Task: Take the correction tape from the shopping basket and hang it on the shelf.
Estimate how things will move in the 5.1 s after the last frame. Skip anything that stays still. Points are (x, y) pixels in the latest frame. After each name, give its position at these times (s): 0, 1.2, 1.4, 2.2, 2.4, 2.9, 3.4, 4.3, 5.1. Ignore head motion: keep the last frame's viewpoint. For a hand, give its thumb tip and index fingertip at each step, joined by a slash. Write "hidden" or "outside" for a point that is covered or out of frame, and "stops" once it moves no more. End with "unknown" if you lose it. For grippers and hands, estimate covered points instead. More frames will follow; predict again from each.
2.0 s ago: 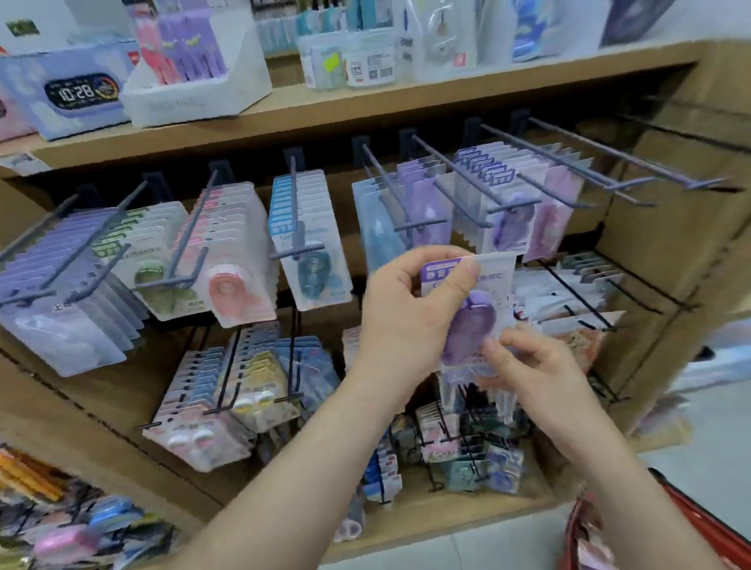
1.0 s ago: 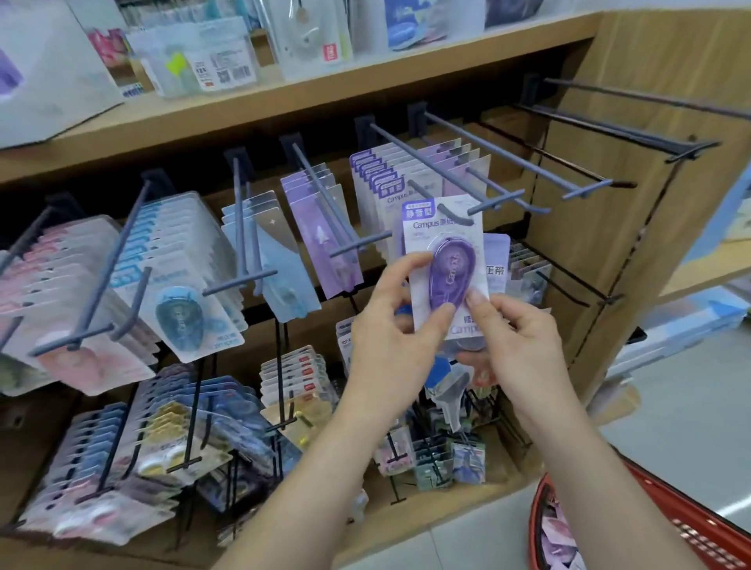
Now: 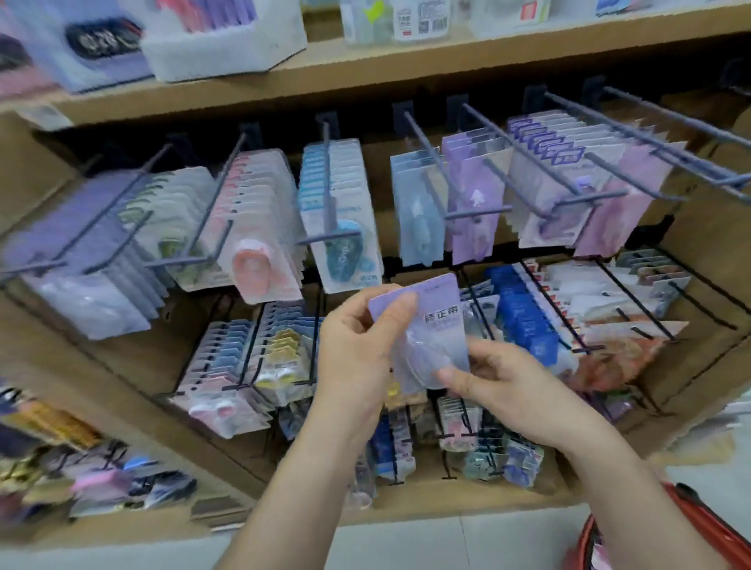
lavender correction tape pack: (425, 331) (78, 330) (80, 322) (76, 297) stops
left hand: (425, 297)/(421, 304) outside (17, 321)/outside (109, 355)/(76, 318) (211, 405)/(229, 390) outside outside outside/(651, 569) outside
right hand: (435, 369)/(419, 353) (95, 348)/(91, 366) (102, 341)/(99, 356) (243, 378)/(221, 376) (347, 427)/(329, 423) outside outside outside outside

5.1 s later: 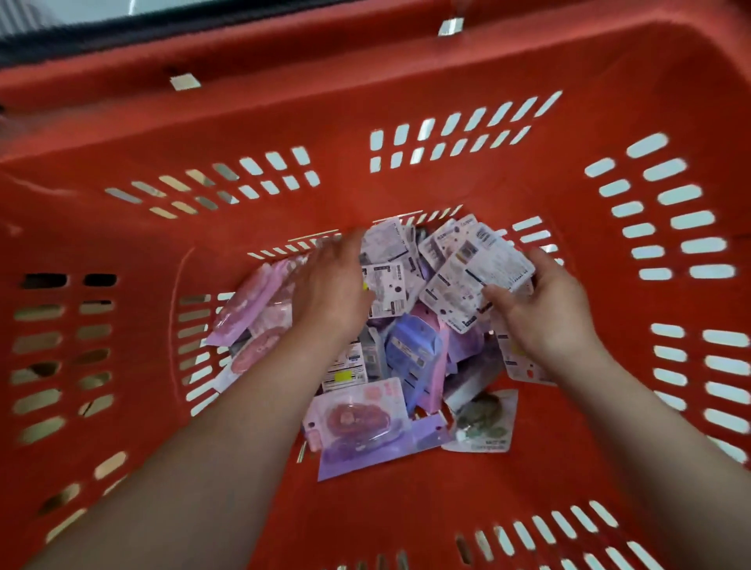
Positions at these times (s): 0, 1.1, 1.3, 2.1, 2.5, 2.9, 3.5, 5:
purple Campus correction tape pack: (475, 279) (553, 279) hidden hidden hidden hidden hidden hidden
left hand: (373, 293)/(359, 228) (366, 380)/(328, 216) unknown
right hand: (488, 286)/(497, 261) (521, 274)/(521, 135) unknown

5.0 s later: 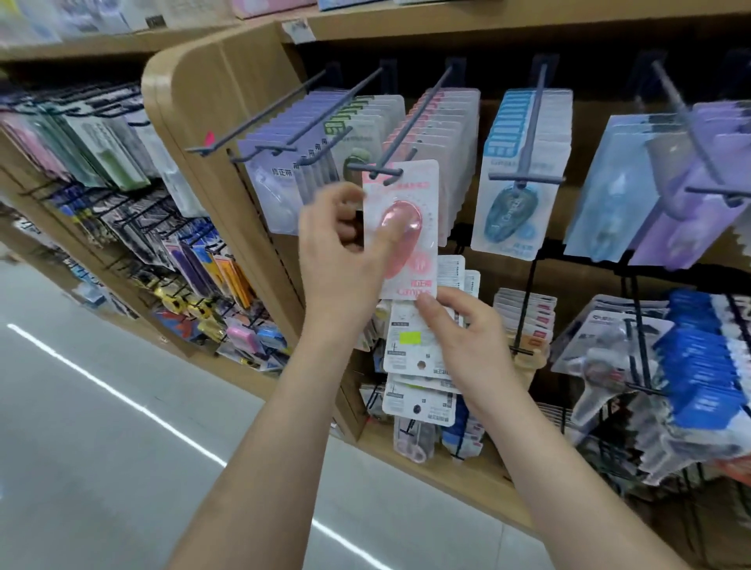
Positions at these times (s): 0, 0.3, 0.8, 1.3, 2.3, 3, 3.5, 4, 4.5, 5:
pink Campus correction tape pack: (401, 230) (409, 212) (416, 199) stops
purple Campus correction tape pack: (422, 323) (447, 312) (461, 313) (431, 328) (392, 319) (496, 380) outside outside outside outside
purple Campus correction tape pack: hidden hidden (495, 322) (480, 350) (481, 372) (583, 453) outside outside outside outside
purple Campus correction tape pack: (420, 402) (442, 397) (469, 409) (485, 427) (485, 439) (550, 513) outside outside outside outside
left hand: (401, 213)/(368, 197) (418, 242)/(392, 202) (427, 270)/(420, 262) (415, 330)/(417, 307) (382, 297)/(365, 287) (463, 350)/(470, 355) outside outside outside outside
right hand: (419, 292)/(406, 293) (443, 309)/(427, 300) (457, 321)/(503, 247) (474, 303)/(453, 310) (450, 336)/(454, 305) (612, 386)/(601, 388) outside outside outside outside

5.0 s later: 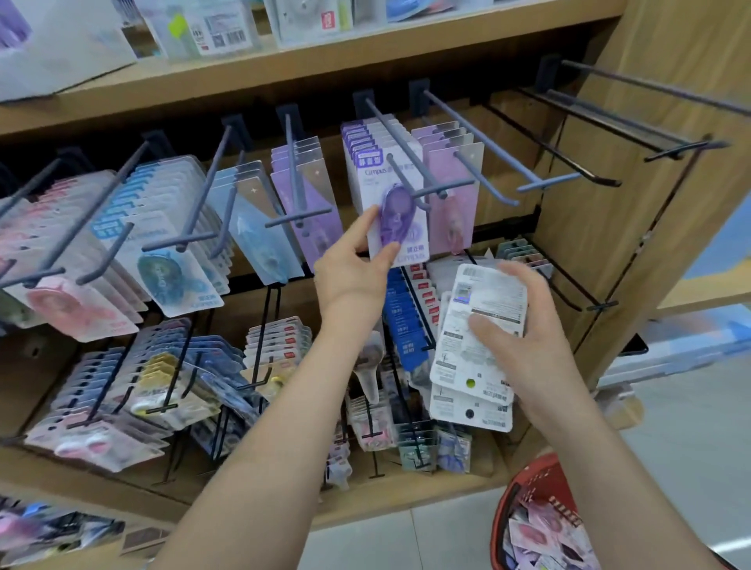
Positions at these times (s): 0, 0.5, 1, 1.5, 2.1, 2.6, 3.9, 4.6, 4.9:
purple Campus correction tape pack: (480, 333) (446, 335) (441, 317) (450, 328) (432, 293) (437, 268) (401, 207) hidden hidden
purple Campus correction tape pack: (472, 408) (459, 420) (461, 381) (433, 393) (441, 382) (432, 361) (468, 307) (436, 258) (434, 259)
left hand: (395, 239)/(373, 201) (445, 303)/(444, 292) (422, 349)/(448, 339) (407, 330)/(416, 319) (426, 224)/(433, 224) (438, 200)/(421, 195) (424, 245)/(421, 236) (423, 202)/(424, 188) (416, 206)/(416, 191)
right hand: (469, 312)/(490, 264) (431, 326)/(432, 283) (494, 293)/(434, 330) (435, 336)/(435, 286) (442, 325)/(423, 311) (442, 303)/(426, 296) (466, 320)/(470, 281) (455, 292)/(446, 299) (454, 292)/(445, 297)

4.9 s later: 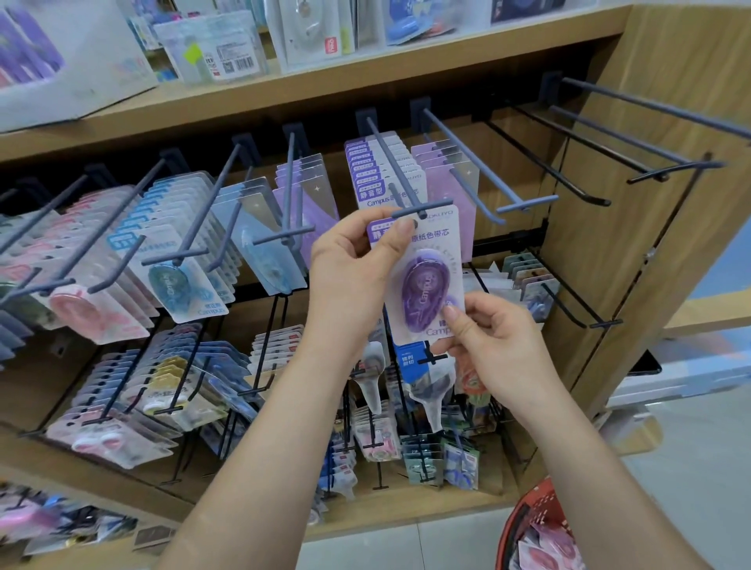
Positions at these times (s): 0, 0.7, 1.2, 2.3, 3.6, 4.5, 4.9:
purple Campus correction tape pack: (421, 275) (395, 236) (401, 240) stops
left hand: (404, 223)/(404, 209) (393, 240)/(369, 206) (394, 310)/(403, 299) outside outside outside outside/(596, 568)
right hand: (444, 307)/(434, 312) (465, 305)/(453, 297) (527, 404)/(515, 404) outside outside outside outside

